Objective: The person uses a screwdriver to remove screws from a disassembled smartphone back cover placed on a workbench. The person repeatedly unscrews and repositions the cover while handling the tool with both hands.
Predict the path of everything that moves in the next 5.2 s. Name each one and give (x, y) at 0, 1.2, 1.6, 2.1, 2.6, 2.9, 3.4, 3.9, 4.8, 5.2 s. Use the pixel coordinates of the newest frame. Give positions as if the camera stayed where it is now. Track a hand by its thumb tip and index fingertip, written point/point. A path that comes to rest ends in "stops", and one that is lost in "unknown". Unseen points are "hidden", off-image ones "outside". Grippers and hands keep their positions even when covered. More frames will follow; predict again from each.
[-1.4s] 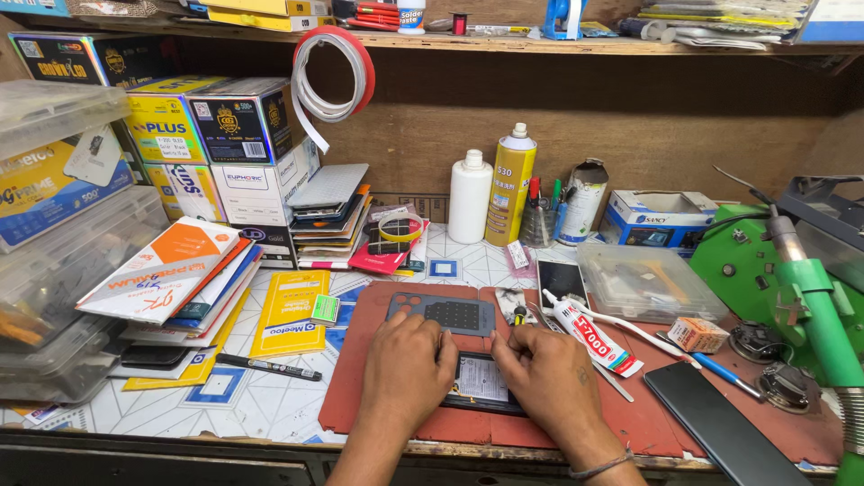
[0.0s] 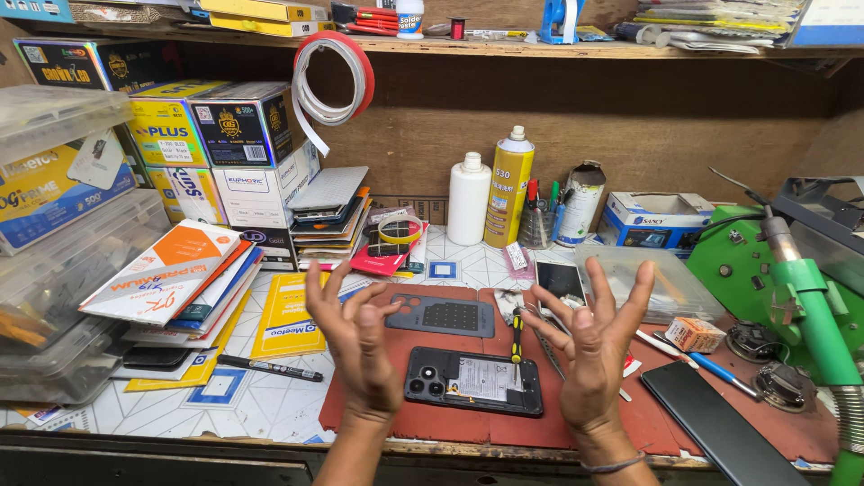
yellow and black screwdriver: (516, 337) (520, 346) (531, 317) (550, 293) (559, 294) (557, 325) (555, 330) (550, 330) (538, 325) (540, 320)
left hand: (366, 306)/(314, 260) (457, 349)/(440, 342) (463, 350)/(444, 341) (500, 424)/(472, 349) (501, 425)/(474, 348) (498, 423)/(473, 349) (499, 410)/(474, 348) unknown
right hand: (589, 308)/(651, 266) (506, 347)/(501, 322) (524, 333)/(526, 293) (548, 319)/(556, 270) (546, 315)/(585, 262) (551, 324)/(582, 284) (551, 320)/(574, 291) (544, 324)/(564, 293) (532, 336)/(544, 288) (533, 335)/(546, 283)

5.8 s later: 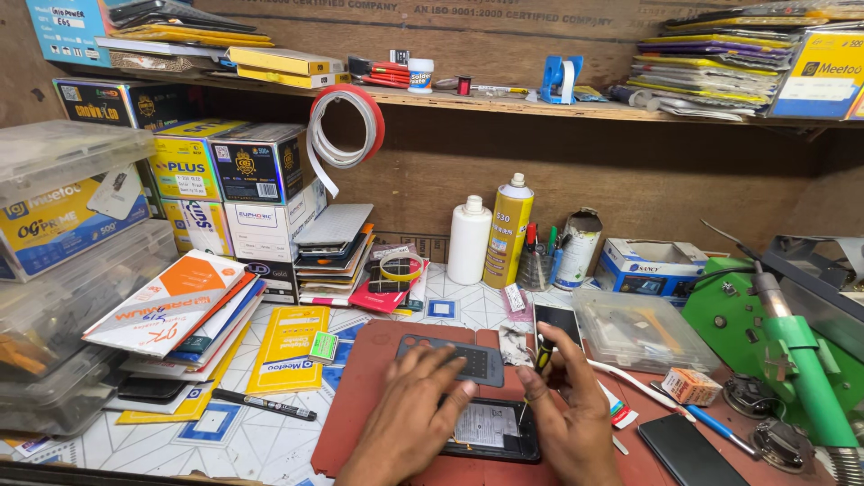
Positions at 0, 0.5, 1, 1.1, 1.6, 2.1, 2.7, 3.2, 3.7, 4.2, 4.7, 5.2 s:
left hand: (471, 385)/(460, 360) (472, 383)/(463, 374) (470, 383)/(464, 378) (469, 383)/(464, 378) (469, 387)/(463, 380) (464, 388)/(460, 382) (479, 412)/(477, 400) (449, 376)/(450, 367) (444, 370)/(447, 361) (460, 374)/(461, 363) stops
right hand: (525, 373)/(543, 327) (531, 371)/(554, 322) (534, 365)/(549, 319) (525, 368)/(540, 326) (529, 369)/(557, 319) (543, 366)/(576, 314) (538, 368)/(564, 332) (548, 363)/(576, 324) (550, 367)/(577, 327) (532, 368)/(559, 333) (529, 363)/(554, 326) (539, 366)/(564, 326)

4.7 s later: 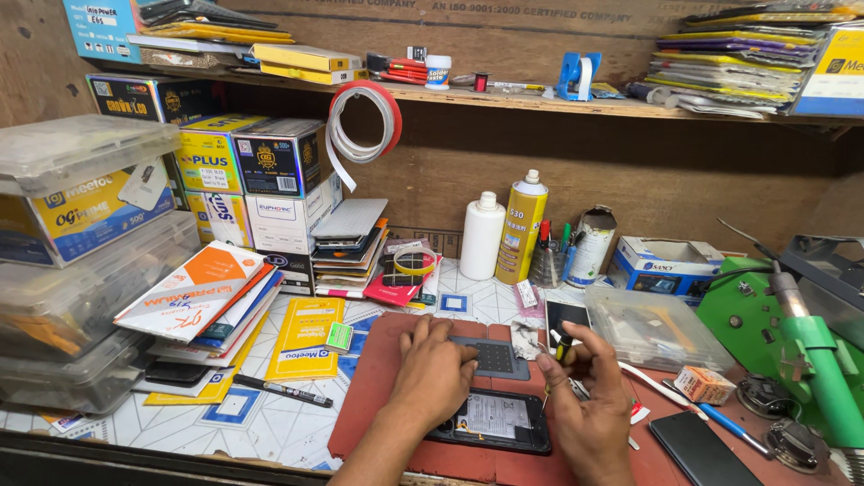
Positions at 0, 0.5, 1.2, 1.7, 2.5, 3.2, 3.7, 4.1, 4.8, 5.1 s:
left hand: (473, 367)/(474, 354) (471, 366)/(473, 354) (471, 371)/(472, 362) (478, 379)/(471, 367) (479, 382)/(477, 366) (495, 400)/(493, 387) (492, 365)/(494, 366) (469, 359)/(476, 354) (470, 367)/(483, 359) (468, 368)/(480, 361)
right hand: (543, 359)/(568, 323) (552, 363)/(578, 324) (548, 362)/(566, 324) (555, 364)/(577, 319) (563, 358)/(595, 314) (571, 356)/(604, 314) (569, 356)/(603, 321) (566, 354)/(598, 315) (547, 355)/(572, 316) (543, 359)/(556, 313)

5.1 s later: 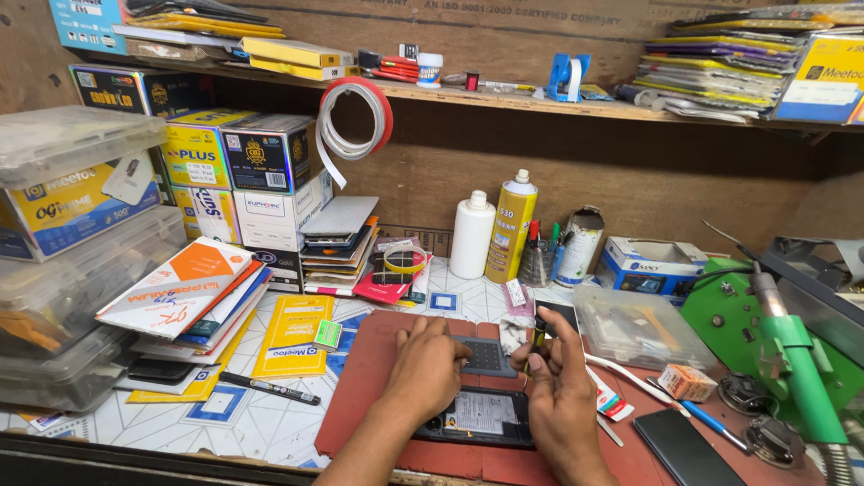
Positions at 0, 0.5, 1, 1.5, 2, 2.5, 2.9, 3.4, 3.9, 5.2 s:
yellow and black screwdriver: (535, 346) (544, 339) (546, 347) (552, 347) (558, 347) (551, 349) (549, 349) (537, 345) (540, 339) (547, 341)
left hand: (457, 365)/(469, 358) (464, 365)/(471, 360) (511, 405)/(513, 394) (515, 407)/(520, 394) (512, 406)/(516, 397) (466, 359)/(471, 357) (454, 361)/(461, 358) (456, 365)/(463, 356) (478, 365)/(486, 362) (508, 403)/(515, 395)
right hand: (530, 355)/(544, 310) (529, 350)/(559, 309) (541, 348)/(566, 306) (545, 354)/(569, 307) (556, 355)/(584, 309) (548, 354)/(572, 311) (546, 354)/(568, 309) (529, 357)/(546, 310) (529, 354)/(551, 313) (536, 354)/(567, 304)

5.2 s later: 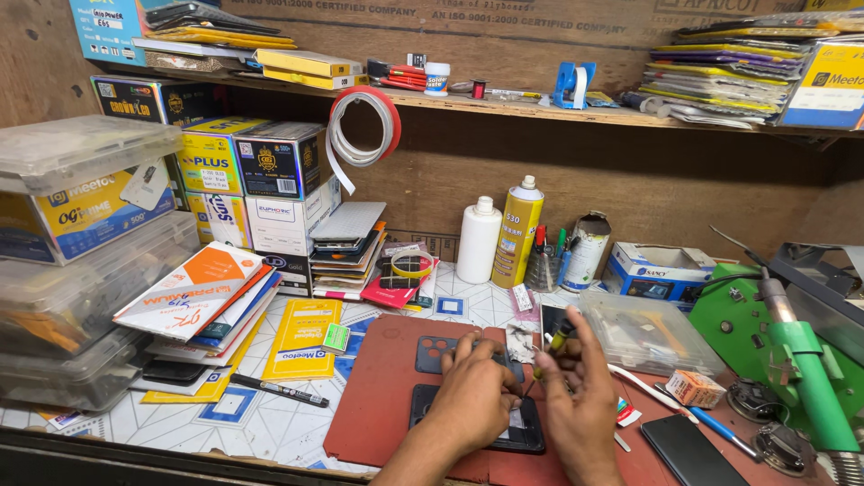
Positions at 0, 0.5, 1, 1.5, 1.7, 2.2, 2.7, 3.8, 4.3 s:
yellow and black screwdriver: (552, 346) (564, 350) (555, 359) (553, 361) (544, 360) (545, 379) (553, 364) (557, 365) (567, 369)
left hand: (513, 407)/(520, 399) (521, 402)/(522, 396) (471, 367)/(472, 358) (469, 375)/(472, 362) (471, 372)/(474, 360) (473, 369)/(475, 357) (509, 422)/(517, 414) (519, 424)/(528, 420) (522, 427)/(529, 421)
right hand: (541, 358)/(572, 309) (561, 360)/(593, 313) (544, 367)/(568, 325) (542, 369)/(566, 326) (535, 376)/(552, 329) (545, 387)/(556, 346) (538, 373)/(562, 334) (541, 376)/(569, 330) (564, 379)/(595, 326)

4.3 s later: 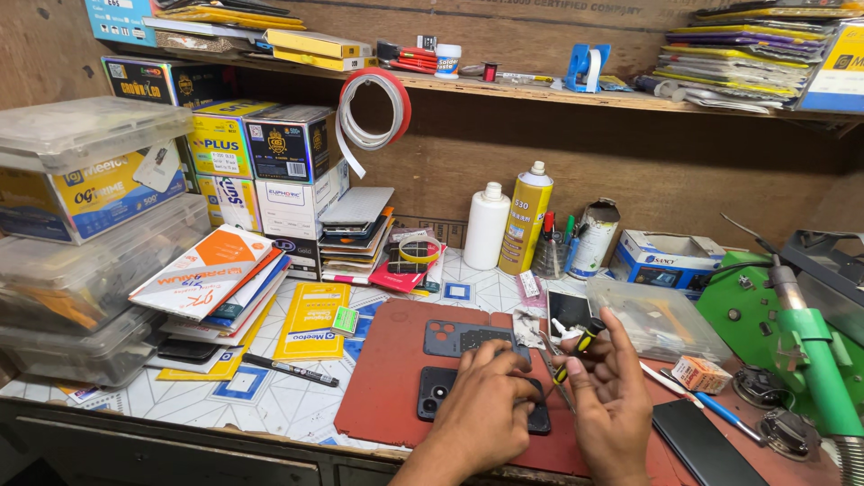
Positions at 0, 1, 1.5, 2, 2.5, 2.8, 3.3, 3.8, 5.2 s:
yellow and black screwdriver: (575, 354) (580, 355) (583, 353) (585, 354) (591, 345) (587, 350) (570, 355) (565, 361) (558, 360)
left hand: (528, 410)/(536, 404) (532, 416)/(536, 413) (533, 412)/(539, 398) (541, 427)/(535, 400) (543, 430)/(553, 397) (544, 423)/(532, 401) (511, 358)/(506, 346) (474, 354)/(481, 351) (481, 370)/(474, 347)
right hand: (572, 363)/(604, 311) (577, 362)/(608, 314) (579, 361)/(612, 314) (582, 359)/(614, 315) (579, 359)/(616, 315) (583, 358)/(618, 316) (561, 362)/(593, 316) (543, 375)/(577, 335) (555, 366)/(572, 318)

